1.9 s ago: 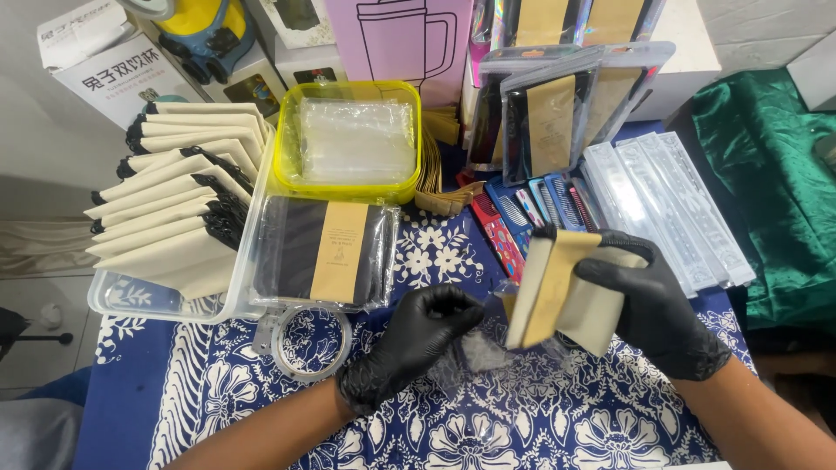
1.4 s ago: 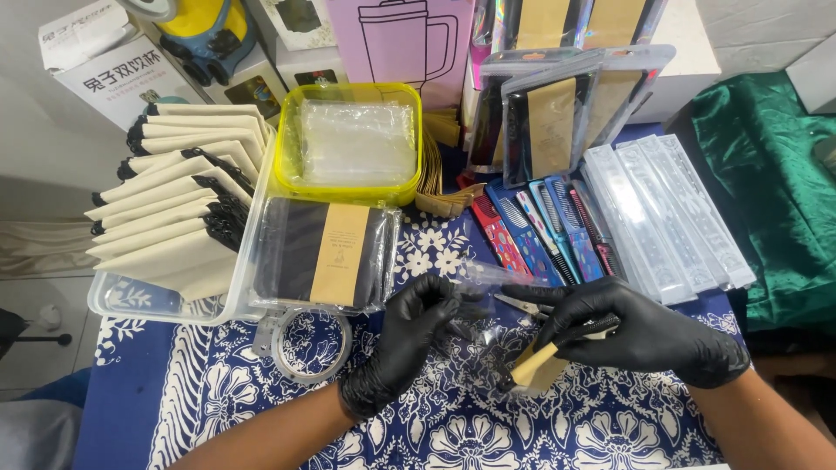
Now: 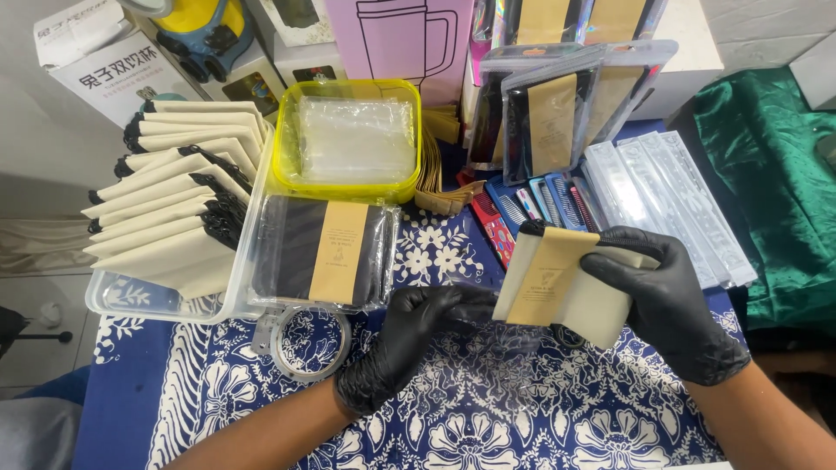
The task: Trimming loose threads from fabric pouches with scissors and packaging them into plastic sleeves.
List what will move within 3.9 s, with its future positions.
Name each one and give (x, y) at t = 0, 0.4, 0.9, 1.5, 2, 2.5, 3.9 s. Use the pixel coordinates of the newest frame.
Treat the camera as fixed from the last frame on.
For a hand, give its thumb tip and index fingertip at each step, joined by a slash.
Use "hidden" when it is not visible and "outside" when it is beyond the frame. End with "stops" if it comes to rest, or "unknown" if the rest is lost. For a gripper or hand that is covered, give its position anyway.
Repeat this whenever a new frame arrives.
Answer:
cream pouch with kraft paper band: (570, 285) (570, 282) (566, 294) (560, 325) (554, 336) (549, 343) (526, 379)
clear plastic sleeve: (496, 339) (502, 341) (500, 348) (490, 346) (483, 347) (480, 354) (474, 382)
left hand: (461, 286)/(482, 295) (465, 295)/(433, 332) (473, 305)/(479, 343) (474, 298)/(498, 318) (476, 302)/(503, 328) (477, 306)/(493, 337) (490, 327)/(465, 369)
right hand: (590, 260)/(592, 255) (586, 259)/(588, 252) (577, 268)/(575, 262) (559, 292)/(552, 292) (546, 311)/(544, 306) (542, 321)/(537, 313) (516, 363)/(502, 345)

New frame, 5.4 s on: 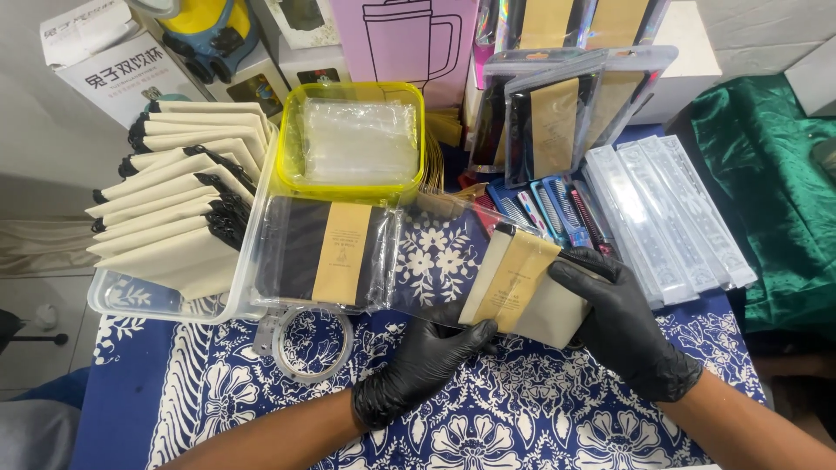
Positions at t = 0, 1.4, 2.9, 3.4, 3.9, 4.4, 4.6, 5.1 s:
cream pouch with kraft paper band: (533, 287) (522, 303) (494, 274) (487, 283) (494, 285) (491, 291) (506, 309) (503, 322)
clear plastic sleeve: (460, 258) (465, 275) (477, 267) (484, 281) (494, 285) (491, 291) (506, 309) (503, 322)
left hand: (494, 324)/(502, 307) (480, 334)/(494, 320) (476, 325)/(480, 290) (461, 324)/(463, 279) (420, 295)/(457, 273) (464, 316)/(469, 283) (431, 306)/(462, 298) (464, 332)/(491, 311)
right hand: (555, 269)/(547, 267) (583, 352)/(539, 303) (549, 318)/(536, 300) (546, 311)/(549, 301) (567, 296)/(567, 294) (560, 296)/(552, 258) (572, 275)/(560, 268) (558, 281)/(545, 240)

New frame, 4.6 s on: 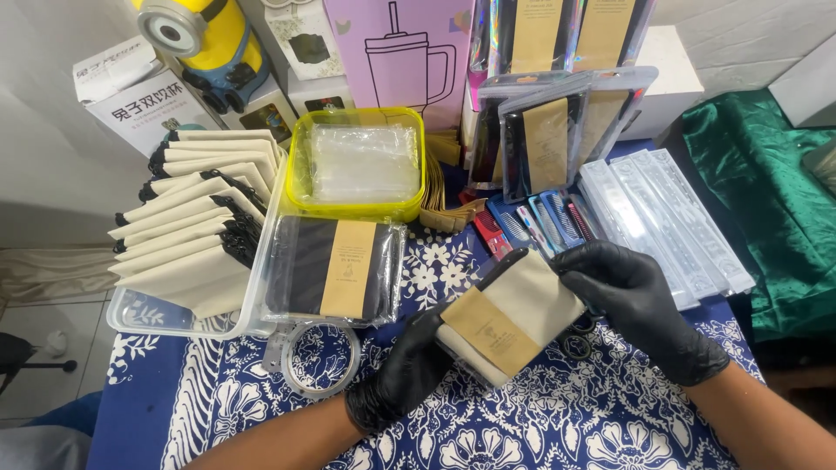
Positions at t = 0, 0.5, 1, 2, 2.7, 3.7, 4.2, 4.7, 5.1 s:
cream pouch with kraft paper band: (509, 317) (507, 329) (511, 342) (513, 378) stops
clear plastic sleeve: (509, 317) (507, 329) (511, 342) (513, 378) stops
left hand: (436, 315)/(466, 307) (468, 339)/(494, 319) (468, 320)/(482, 323) (448, 330)/(468, 321) (455, 336)/(466, 333) (489, 379)/(491, 330) (482, 365)/(473, 343) (486, 358)/(465, 346) (483, 364)/(477, 328)
right hand: (572, 282)/(560, 276) (558, 288)/(544, 249) (542, 307)/(527, 257) (549, 318)/(528, 315) (550, 328)/(526, 321) (550, 328)/(493, 326) (550, 329)/(525, 329) (551, 330)/(532, 332) (512, 334)/(505, 308)

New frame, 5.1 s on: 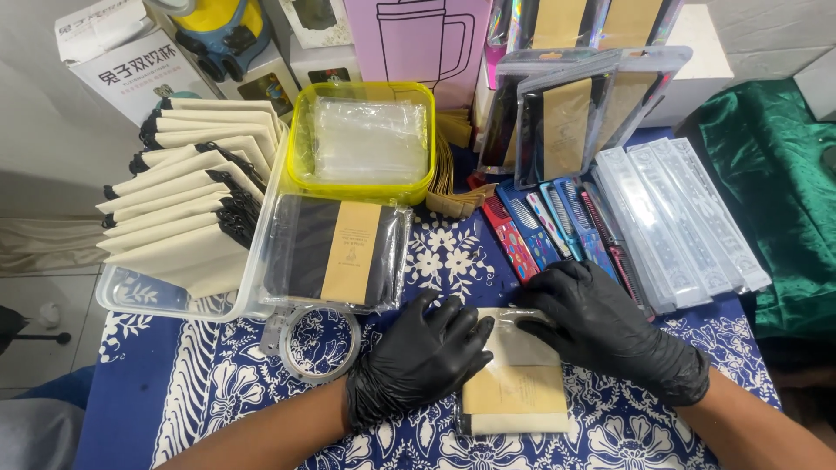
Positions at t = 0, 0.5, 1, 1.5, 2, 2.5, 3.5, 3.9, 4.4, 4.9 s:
cream pouch with kraft paper band: (513, 371) (517, 366) (515, 362) (518, 352) (489, 338) (459, 338) (500, 378) (472, 376) (346, 255) (329, 255)
clear plastic sleeve: (513, 371) (517, 366) (515, 362) (518, 352) (489, 338) (459, 338) (500, 378) (472, 376) (346, 255) (329, 255)
left hand: (488, 355)/(483, 319) (476, 335)/(455, 327) (486, 323)/(472, 340) (462, 309)/(480, 305) (433, 287)/(497, 300) (481, 378)/(450, 275) (483, 344)/(508, 340) (450, 357)/(465, 309) (305, 288)/(317, 254) (300, 257)/(327, 232)
right hand: (519, 326)/(512, 299) (529, 311)/(527, 299) (543, 313)/(541, 302) (544, 303)/(535, 291) (531, 296)/(526, 280) (439, 365)/(454, 271) (498, 308)/(489, 262) (512, 313)/(494, 295) (397, 238)/(409, 221) (381, 239)/(392, 235)

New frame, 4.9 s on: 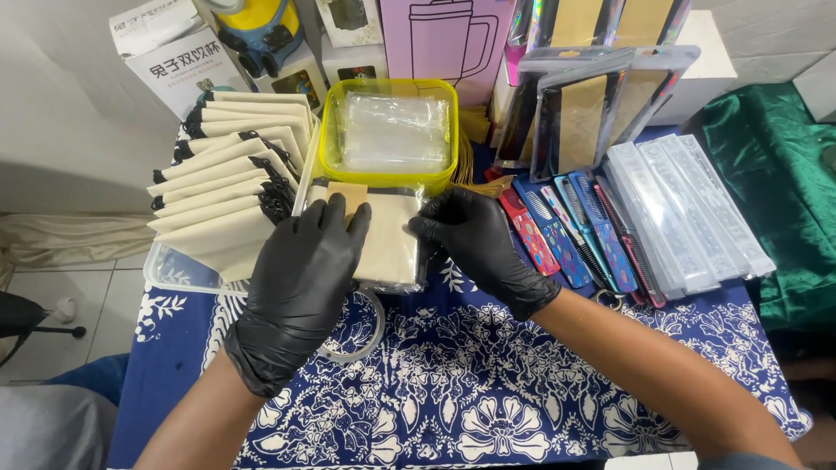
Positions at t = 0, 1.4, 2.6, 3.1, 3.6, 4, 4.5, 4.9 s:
plain cream pouch with black zipper: (218, 240) (218, 240) (218, 240) (218, 240) (257, 237) (259, 218) (498, 276) (505, 270)
left hand: (335, 239)/(362, 215) (359, 261)/(379, 211) (361, 250)/(378, 212) (490, 316)/(484, 310) (223, 240)/(225, 229) (244, 222)/(236, 229) (503, 312)/(507, 302) (503, 327)/(506, 304)
right hand: (411, 222)/(422, 219) (421, 264)/(383, 231) (433, 272)/(386, 230) (506, 321)/(479, 282) (505, 321)/(473, 284) (504, 323)/(474, 284) (572, 273)/(564, 251) (517, 336)/(522, 302)

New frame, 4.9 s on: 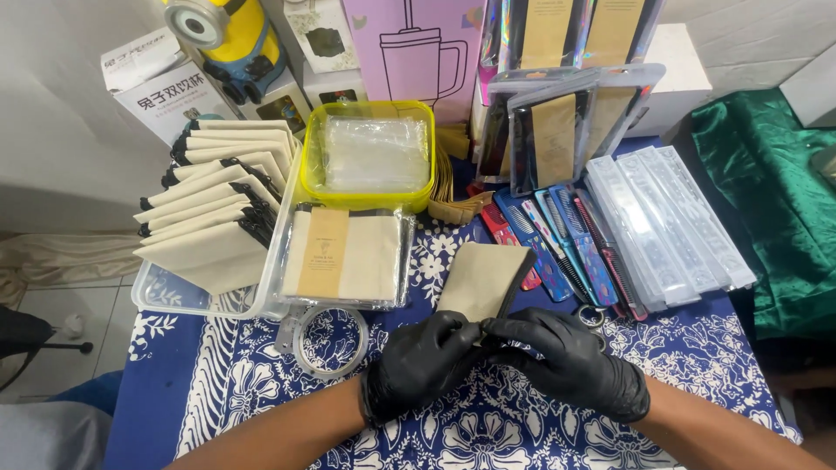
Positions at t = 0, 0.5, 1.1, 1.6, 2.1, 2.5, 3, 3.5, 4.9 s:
plain cream pouch with black zipper: (483, 286) (476, 285) (476, 292) (479, 300) (478, 318) (480, 361) stops
left hand: (479, 344)/(478, 322) (474, 345)/(473, 340) (476, 353)/(479, 340) (491, 356)/(487, 351) (521, 420)/(487, 379) (490, 348)/(486, 303) (474, 319)/(474, 304) (476, 318)/(486, 305) (485, 320)/(490, 315)
right hand: (491, 353)/(492, 320) (500, 342)/(501, 331) (520, 299)/(530, 291) (547, 265)/(551, 257) (522, 305)/(515, 280) (494, 340)/(490, 315) (507, 321)/(508, 307) (501, 336)/(498, 317) (510, 321)/(510, 309)

